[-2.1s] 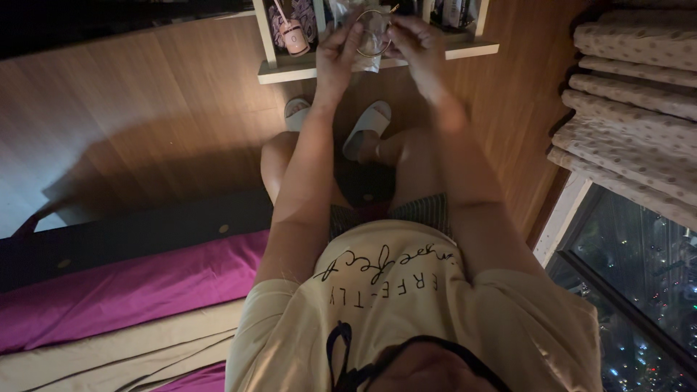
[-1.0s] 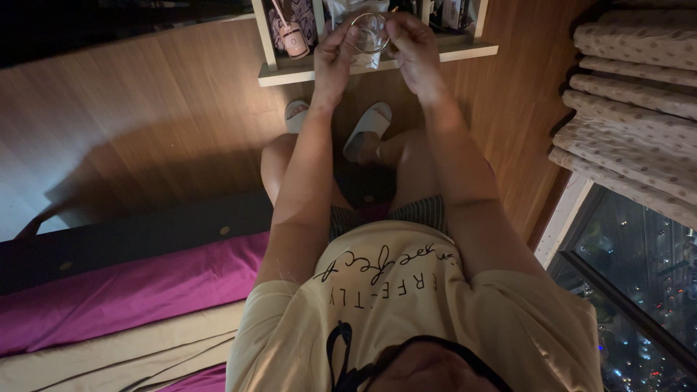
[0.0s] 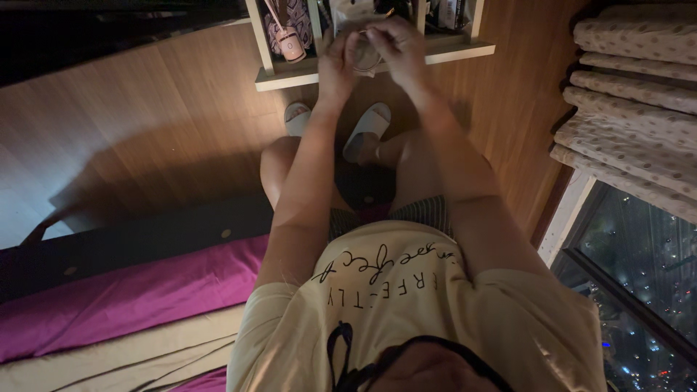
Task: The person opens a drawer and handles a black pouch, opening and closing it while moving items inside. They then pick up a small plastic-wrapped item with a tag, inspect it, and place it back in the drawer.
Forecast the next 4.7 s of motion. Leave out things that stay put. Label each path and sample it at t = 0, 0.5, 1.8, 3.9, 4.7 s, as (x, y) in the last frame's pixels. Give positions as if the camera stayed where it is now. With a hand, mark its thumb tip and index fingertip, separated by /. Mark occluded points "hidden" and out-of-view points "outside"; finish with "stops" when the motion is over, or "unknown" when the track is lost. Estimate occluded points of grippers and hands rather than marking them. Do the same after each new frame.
right hand: (371, 32)/(368, 30) (371, 34)/(369, 26) (381, 39)/(377, 32) outside outside

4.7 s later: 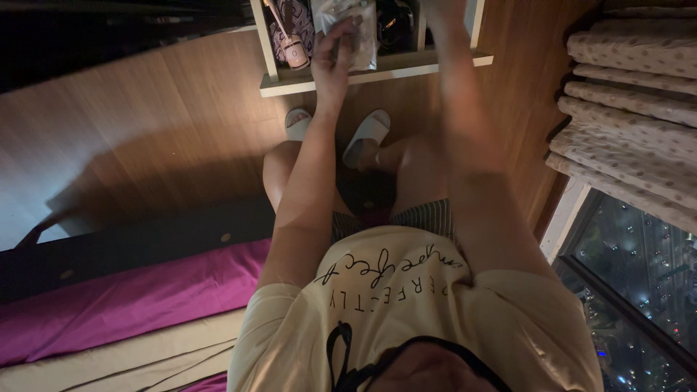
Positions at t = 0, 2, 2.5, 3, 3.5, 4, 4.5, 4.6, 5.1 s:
clear plastic packet with white header: (351, 30) (357, 28) (378, 33) (357, 26) (353, 22) (359, 30) (367, 40) (367, 41) (350, 43)
small clear plastic-wrapped item: hidden (475, 10) (406, 23) (375, 31) (364, 43) (364, 47) (375, 58) hidden hidden
white Artline stamp pad box: hidden hidden hidden hidden (452, 14) (447, 15) (429, 27) (412, 37) (395, 53)
left hand: (348, 37)/(352, 20) (359, 36)/(365, 18) (380, 57)/(383, 38) (366, 40)/(366, 27) (363, 37)/(364, 26) (357, 33)/(361, 23) (374, 50)/(376, 47) (376, 54)/(377, 50) (377, 57)/(368, 51)
right hand: outside outside (438, 18)/(436, 1) (396, 30)/(399, 5) (389, 47)/(389, 38) (441, 31)/(457, 18) (439, 43)/(446, 34) (423, 50)/(428, 42) (418, 50)/(423, 30)

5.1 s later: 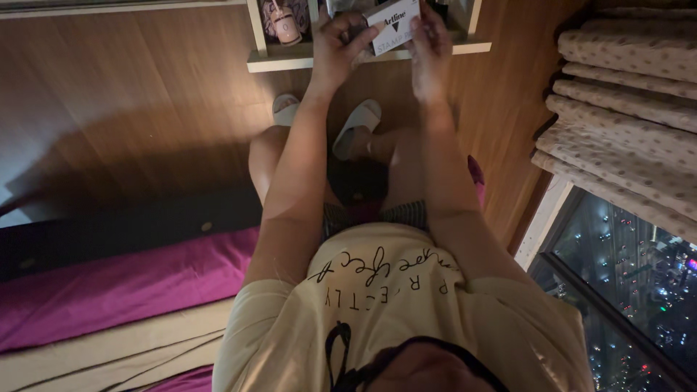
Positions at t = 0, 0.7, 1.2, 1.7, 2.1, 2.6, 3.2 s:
white Artline stamp pad box: (393, 25) (374, 25) (374, 30) stops
left hand: (374, 30)/(365, 23) (353, 21)/(342, 15) (351, 21)/(344, 21) stops
right hand: (417, 25)/(422, 4) (389, 29)/(393, 20) (386, 36)/(393, 23) (388, 39)/(392, 28) (387, 43)/(391, 27) (386, 43)/(390, 23) (391, 32)/(391, 21)

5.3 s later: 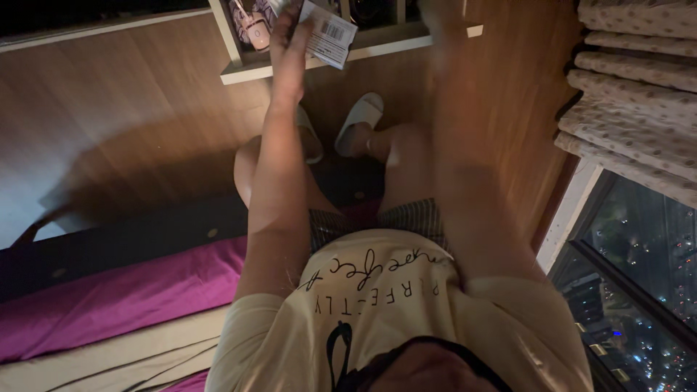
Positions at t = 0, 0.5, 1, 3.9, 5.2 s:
clear plastic packet with white header: (292, 11) (289, 8) (291, 6) outside outside

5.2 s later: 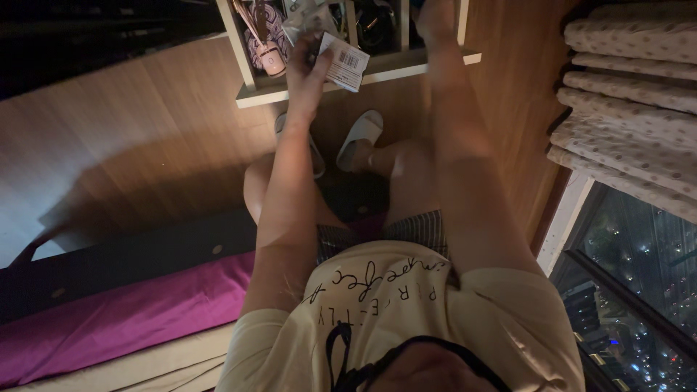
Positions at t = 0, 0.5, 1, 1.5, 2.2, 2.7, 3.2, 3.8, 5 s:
clear plastic packet with white header: (310, 24) (310, 22) (310, 22) (312, 22) (312, 36) (318, 35) stops
white Artline stamp pad box: (342, 62) (341, 62) (341, 62) (342, 63) (354, 47) (359, 48) (360, 48) (356, 53) (358, 56)
small blue object: hidden (426, 22) hidden hidden hidden hidden hidden hidden outside
left hand: (327, 52)/(321, 34) (327, 50)/(322, 35) (327, 52)/(321, 36) (327, 54)/(321, 36) (331, 54)/(331, 45) (329, 57)/(334, 60) (335, 63)/(338, 60) (329, 65)/(334, 54) (329, 70)/(330, 60)
right hand: (412, 8)/(427, 0) (424, 27)/(436, 9) (422, 4)/outside outside (363, 47)/(370, 23) (380, 34)/(377, 10) (379, 33)/(380, 9) (373, 39)/(377, 13) (376, 46)/(368, 15)

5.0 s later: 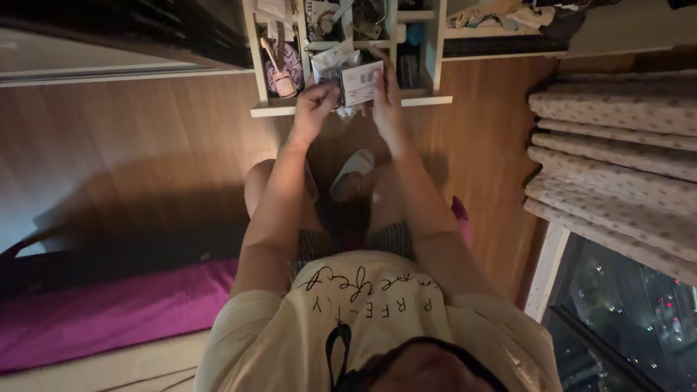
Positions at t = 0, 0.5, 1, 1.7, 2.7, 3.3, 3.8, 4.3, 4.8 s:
clear plastic packet with white header: (335, 70) (347, 97) (343, 100) (339, 99) (322, 108) (323, 109) (327, 111) (327, 110) (321, 105)
white Artline stamp pad box: (363, 83) (376, 120) (373, 121) (369, 117) (358, 124) (358, 127) (363, 127) (360, 124) (352, 125)
left hand: (338, 93)/(339, 87) (352, 139)/(352, 123) (345, 131)/(349, 122) (350, 131)/(347, 120) (340, 138)/(334, 124) (340, 141)/(333, 127) (343, 143)/(336, 127) (342, 140)/(336, 125) (331, 136)/(329, 127)
right hand: (379, 73)/(374, 52) (393, 110)/(394, 84) (390, 125)/(406, 86) (391, 122)/(393, 97) (392, 126)/(388, 114) (388, 132)/(388, 122) (388, 129)/(390, 119) (388, 121)/(389, 110) (379, 132)/(383, 116)

